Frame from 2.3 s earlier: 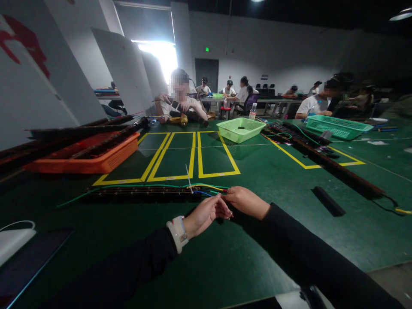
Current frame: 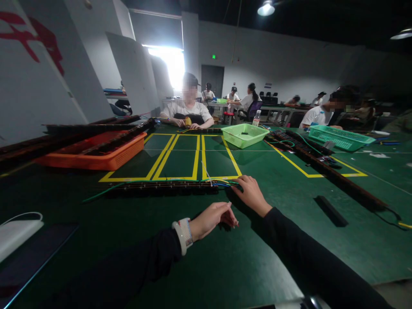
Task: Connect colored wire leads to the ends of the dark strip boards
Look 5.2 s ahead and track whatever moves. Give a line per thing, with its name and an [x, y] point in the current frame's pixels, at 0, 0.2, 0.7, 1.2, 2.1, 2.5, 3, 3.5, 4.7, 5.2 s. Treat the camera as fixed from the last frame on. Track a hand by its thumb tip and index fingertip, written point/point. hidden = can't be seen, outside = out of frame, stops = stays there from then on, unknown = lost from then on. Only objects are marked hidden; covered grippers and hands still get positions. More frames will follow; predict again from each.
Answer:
dark strip board with green wire and white tie: [173, 187] [170, 187] [171, 186] [226, 147] [249, 137] [237, 136] stops
right hand: [232, 188]/[232, 182] [223, 193]/[223, 180] [212, 190]/[213, 180] [256, 151]/[259, 140] [249, 141]/[257, 133] [224, 139]/[235, 130] [223, 136]/[227, 127] [202, 168]/[198, 165] stops

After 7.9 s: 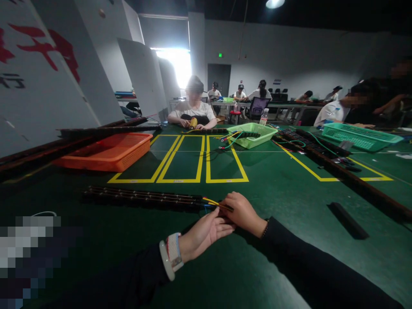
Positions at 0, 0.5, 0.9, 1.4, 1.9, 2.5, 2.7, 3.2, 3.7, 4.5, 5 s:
left hand: [222, 209]/[230, 213] [220, 208]/[220, 210] [218, 208]/[220, 209] [219, 205]/[225, 209] [218, 205]/[222, 209] [215, 202]/[221, 208] [216, 203]/[223, 208] [217, 204]/[224, 213] stops
right hand: [222, 207]/[221, 209] [222, 217]/[218, 214] [220, 222]/[217, 215] [220, 231]/[224, 221] [227, 220]/[223, 217] [230, 211]/[225, 211] [235, 205]/[227, 206] [233, 203]/[226, 203] [227, 225]/[222, 217] [230, 206]/[227, 204] [228, 247]/[221, 228]

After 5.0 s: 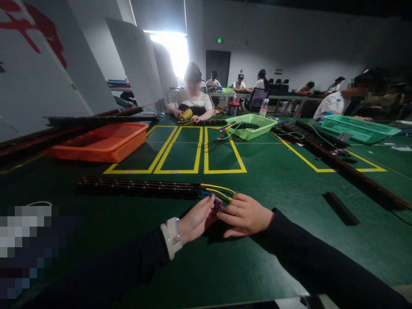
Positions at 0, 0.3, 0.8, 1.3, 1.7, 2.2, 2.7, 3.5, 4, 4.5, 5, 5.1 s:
left hand: [216, 196]/[220, 200] [216, 196]/[220, 198] [220, 201]/[224, 207] [221, 201]/[225, 207] [219, 200]/[225, 201] [217, 195]/[221, 196] stops
right hand: [225, 233]/[219, 216] [228, 212]/[220, 209] [228, 198]/[223, 197] [222, 195]/[221, 180] [221, 195]/[222, 193] [222, 199]/[216, 193] [220, 206]/[212, 201] [228, 211]/[219, 206] [232, 190]/[227, 188] [229, 197]/[223, 191] [228, 208]/[220, 203] [228, 202]/[221, 199]

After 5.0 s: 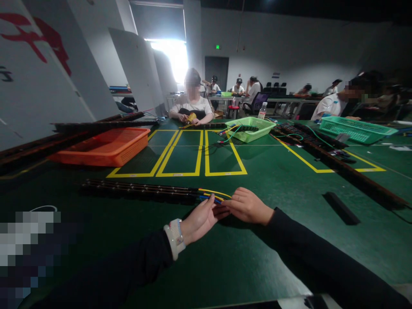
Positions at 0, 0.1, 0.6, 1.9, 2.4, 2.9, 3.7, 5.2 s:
dark strip board with yellow and blue leads: [150, 191] [150, 191] [148, 190] [148, 192] [145, 191] [142, 189] [244, 114] hidden
left hand: [218, 196]/[223, 199] [217, 196]/[223, 198] [216, 197]/[221, 203] [219, 201]/[224, 209] [224, 207]/[224, 221] [224, 209]/[222, 226] [225, 207]/[224, 224] [223, 206]/[225, 223]
right hand: [229, 209]/[222, 205] [230, 203]/[223, 200] [229, 199]/[226, 198] [229, 205]/[222, 206] [211, 188]/[208, 181] [192, 191]/[189, 182] [267, 128]/[275, 118] unknown

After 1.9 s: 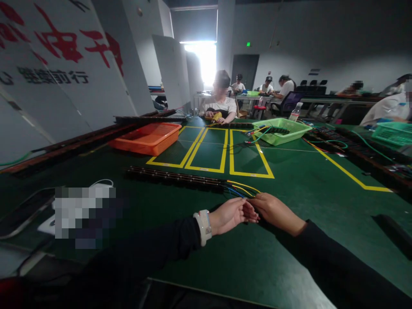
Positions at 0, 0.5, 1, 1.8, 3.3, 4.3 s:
dark strip board with yellow and blue leads: [180, 180] [178, 179] [177, 177] [283, 115] hidden [269, 126]
left hand: [246, 200]/[251, 208] [251, 206]/[251, 220] stops
right hand: [254, 205]/[247, 205] [238, 186]/[235, 179] [218, 185]/[216, 177] [307, 130]/[318, 119] unknown

